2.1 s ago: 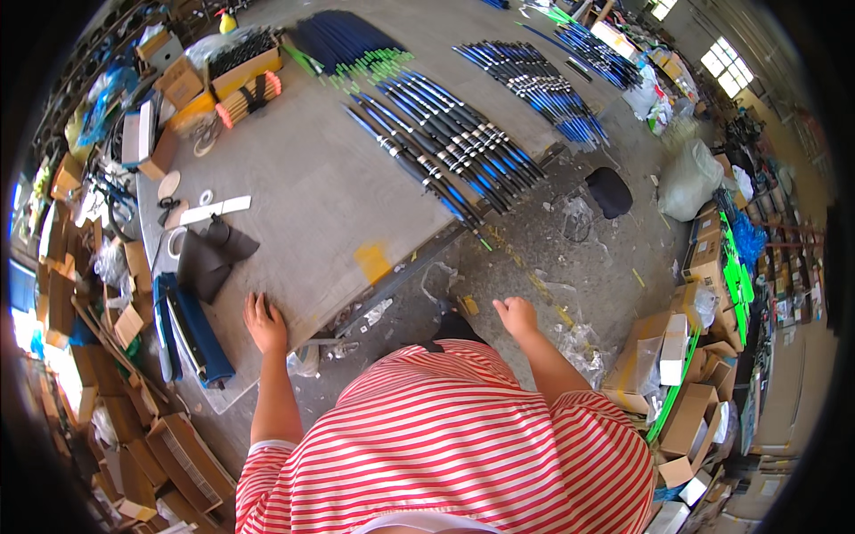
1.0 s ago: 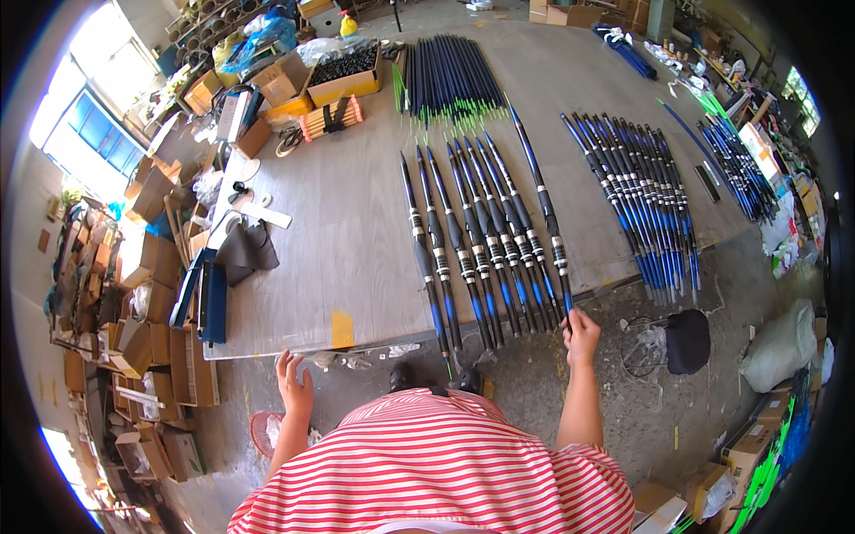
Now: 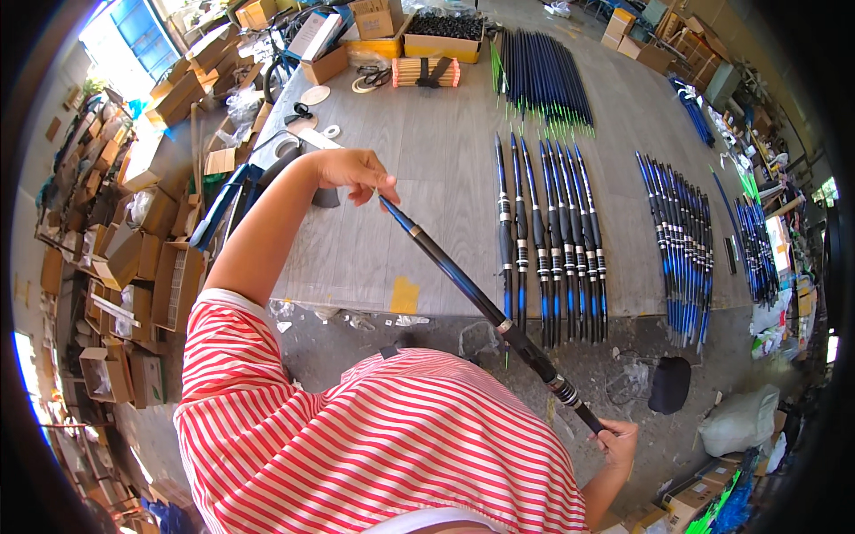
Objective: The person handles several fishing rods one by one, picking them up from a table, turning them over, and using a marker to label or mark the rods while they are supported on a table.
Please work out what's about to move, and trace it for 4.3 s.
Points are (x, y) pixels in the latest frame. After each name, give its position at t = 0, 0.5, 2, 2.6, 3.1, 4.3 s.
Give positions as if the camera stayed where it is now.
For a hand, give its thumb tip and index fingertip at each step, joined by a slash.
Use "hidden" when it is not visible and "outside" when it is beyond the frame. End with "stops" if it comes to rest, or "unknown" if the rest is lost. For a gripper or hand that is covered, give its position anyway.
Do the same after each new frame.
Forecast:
blue and black fishing rod: (488, 310) (512, 346) (486, 236) stops
blue and black fishing rod: (596, 240) (596, 240) (596, 240) (595, 244) (568, 228) (533, 345)
left hand: (396, 183)/(393, 201) (403, 273)/(398, 300) (485, 322)/(484, 330) (429, 326)/(432, 333) (450, 263)/(450, 256) (427, 293)/(426, 307)
right hand: (600, 430)/(598, 420) (683, 413)/(677, 396) (573, 392)/(566, 390) (596, 314)/(600, 313) (599, 358)/(586, 363) (605, 358)/(592, 350)

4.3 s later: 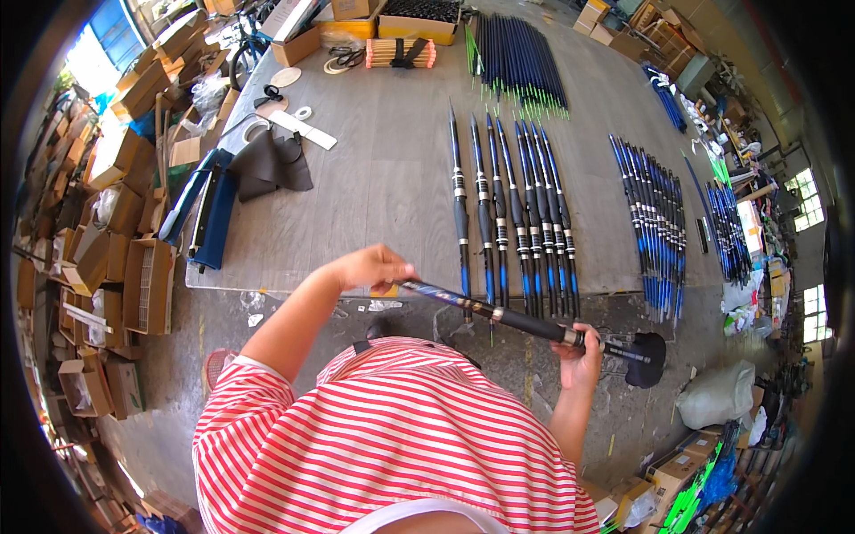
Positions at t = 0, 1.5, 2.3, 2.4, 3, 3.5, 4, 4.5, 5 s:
blue and black fishing rod: (521, 322) (431, 205) (438, 212) stops
blue and black fishing rod: (568, 220) (568, 220) (577, 212) (570, 213) (500, 269) (483, 308) (489, 235) (404, 203) (417, 203)
left hand: (412, 273)/(409, 288) (432, 299)/(423, 310) (385, 287)/(385, 291) (403, 262)/(402, 261) (443, 223)/(456, 223) (360, 209)/(382, 221) (395, 312)/(383, 334) (396, 287)/(401, 308) (414, 292)/(399, 273)
right hand: (592, 331)/(578, 324) (575, 332)/(569, 330) (578, 305)/(569, 313) (584, 327)/(573, 333) (630, 357)/(614, 342) (619, 342)/(603, 342) (540, 272)/(534, 253) (553, 343)/(545, 342) (564, 344)/(557, 344)

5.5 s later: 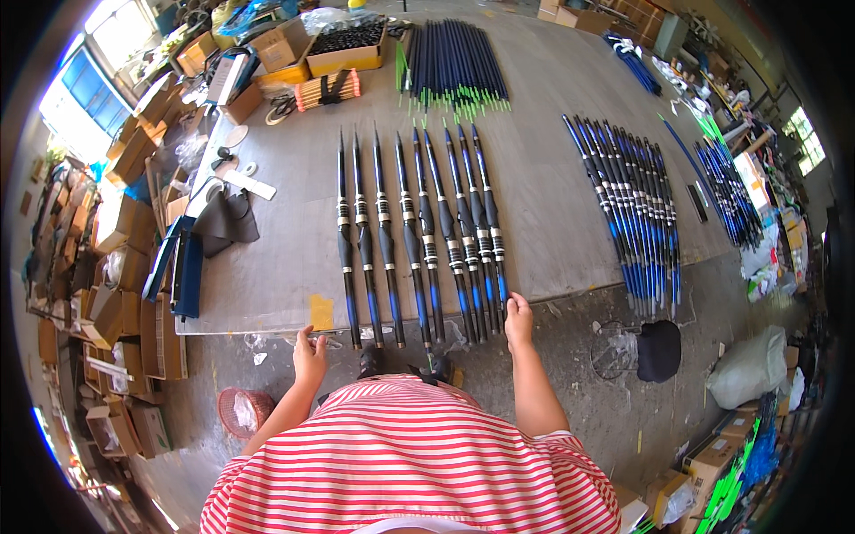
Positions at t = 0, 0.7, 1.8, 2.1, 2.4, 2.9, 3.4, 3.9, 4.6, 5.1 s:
blue and black fishing rod: (494, 227) (419, 248) (392, 340) (361, 255) (308, 247) (330, 243) stops
blue and black fishing rod: (481, 230) (481, 230) (481, 230) (481, 230) (481, 230) (481, 230) (481, 230) (480, 215) (404, 292) (417, 331)
left hand: (322, 338)/(310, 327) (276, 227)/(283, 216) (314, 335)/(319, 349) (316, 349)/(316, 369) (320, 323)/(328, 343) (345, 316)/(336, 312) (329, 323)/(316, 311) (306, 307)/(303, 299) (346, 266)/(359, 261) (319, 297)/(331, 314)
right hand: (511, 299)/(509, 293) (528, 363)/(530, 379) (584, 309)/(579, 292) (472, 299)/(492, 268) (479, 356)/(488, 339) (511, 370)/(517, 356) (492, 318)/(502, 307) (519, 329)/(509, 333) (559, 346)/(536, 334) (535, 330)/(518, 328)

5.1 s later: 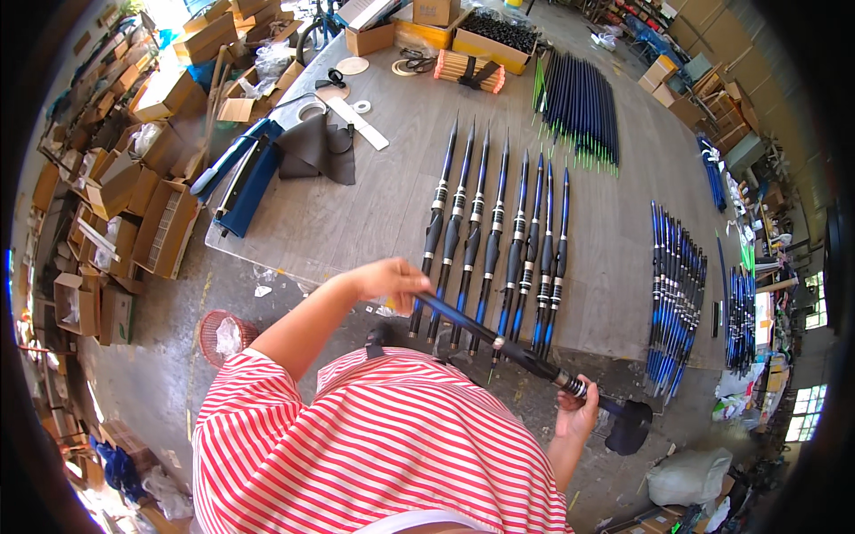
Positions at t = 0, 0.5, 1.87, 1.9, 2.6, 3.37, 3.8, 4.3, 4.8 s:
blue and black fishing rod: (514, 352) (468, 226) (409, 211) stops
blue and black fishing rod: (560, 263) (560, 263) (544, 275) (542, 273) (476, 287) (510, 328) (529, 340) (381, 190) (386, 200)
left hand: (428, 284)/(426, 303) (381, 321)/(373, 339) (373, 285)/(357, 261) (370, 284)/(354, 260) (449, 220)/(454, 221) (369, 202)/(402, 202) (414, 340)/(418, 339) (360, 273)/(356, 282) (372, 272)/(362, 267)
right hand: (597, 381)/(582, 375) (548, 350)/(545, 338) (531, 350)/(540, 343) (529, 348)/(537, 342) (567, 397)/(565, 393) (618, 387)/(607, 376) (603, 337)/(590, 326) (535, 360)/(534, 351) (552, 379)/(549, 373)

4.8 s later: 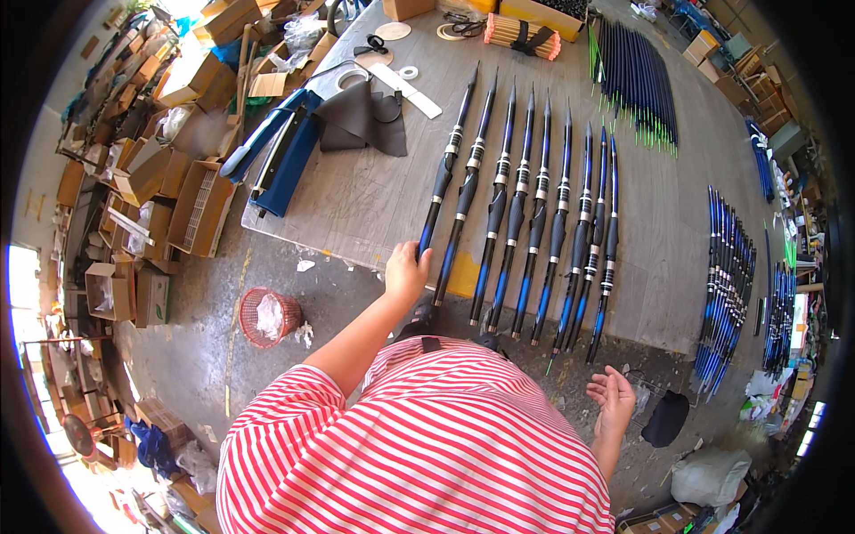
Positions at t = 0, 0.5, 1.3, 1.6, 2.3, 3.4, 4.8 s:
blue and black fishing rod: (611, 247) (611, 247) (610, 252) (605, 238) (541, 288) (547, 357) (404, 169)
left hand: (428, 252)/(417, 246) (418, 250)/(402, 232) (411, 268)/(404, 258) (469, 242)/(466, 223) (483, 192)/(477, 208) (443, 257)/(460, 271) (387, 248)/(373, 238)
right hand: (612, 375)/(608, 368) (607, 365)/(606, 358) (592, 333)/(579, 335) (607, 370)/(593, 374) (619, 406)/(610, 397) (635, 385)/(617, 374) (563, 333)/(570, 328)

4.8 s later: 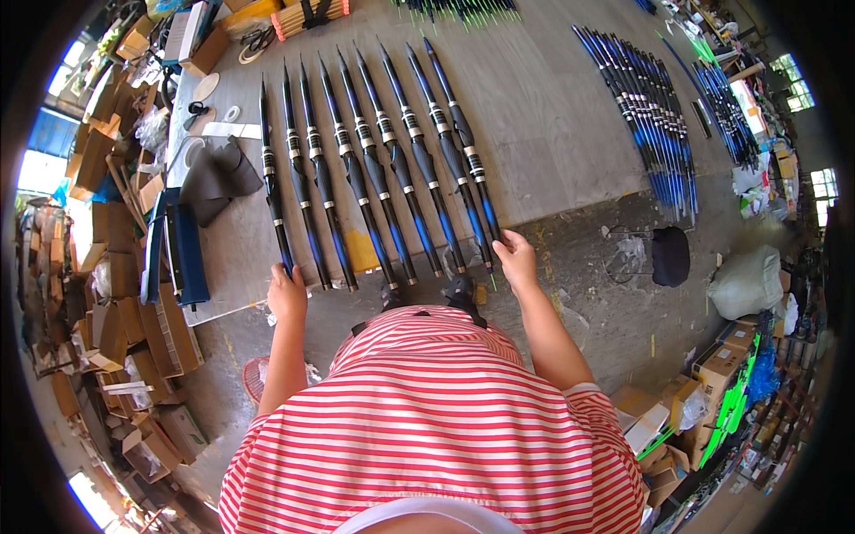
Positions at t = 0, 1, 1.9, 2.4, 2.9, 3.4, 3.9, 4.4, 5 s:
blue and black fishing rod: (469, 147) (393, 237) (480, 276) (285, 177) (272, 197) (266, 174) stops
left hand: (297, 268)/(282, 267) (273, 218)/(287, 204) (366, 304)/(374, 306) (306, 280)/(319, 289) (310, 260)/(299, 260) (322, 273)/(309, 261) (536, 333)/(540, 318) (602, 267)/(613, 245) (608, 193)/(611, 169)
right hand: (495, 241)/(500, 232) (590, 251)/(570, 251) (607, 221)/(584, 224) (528, 256)/(518, 250) (536, 322)/(528, 319) (538, 357)/(534, 356) (534, 434)/(526, 439) (562, 424)/(555, 428) (635, 388)/(629, 392)

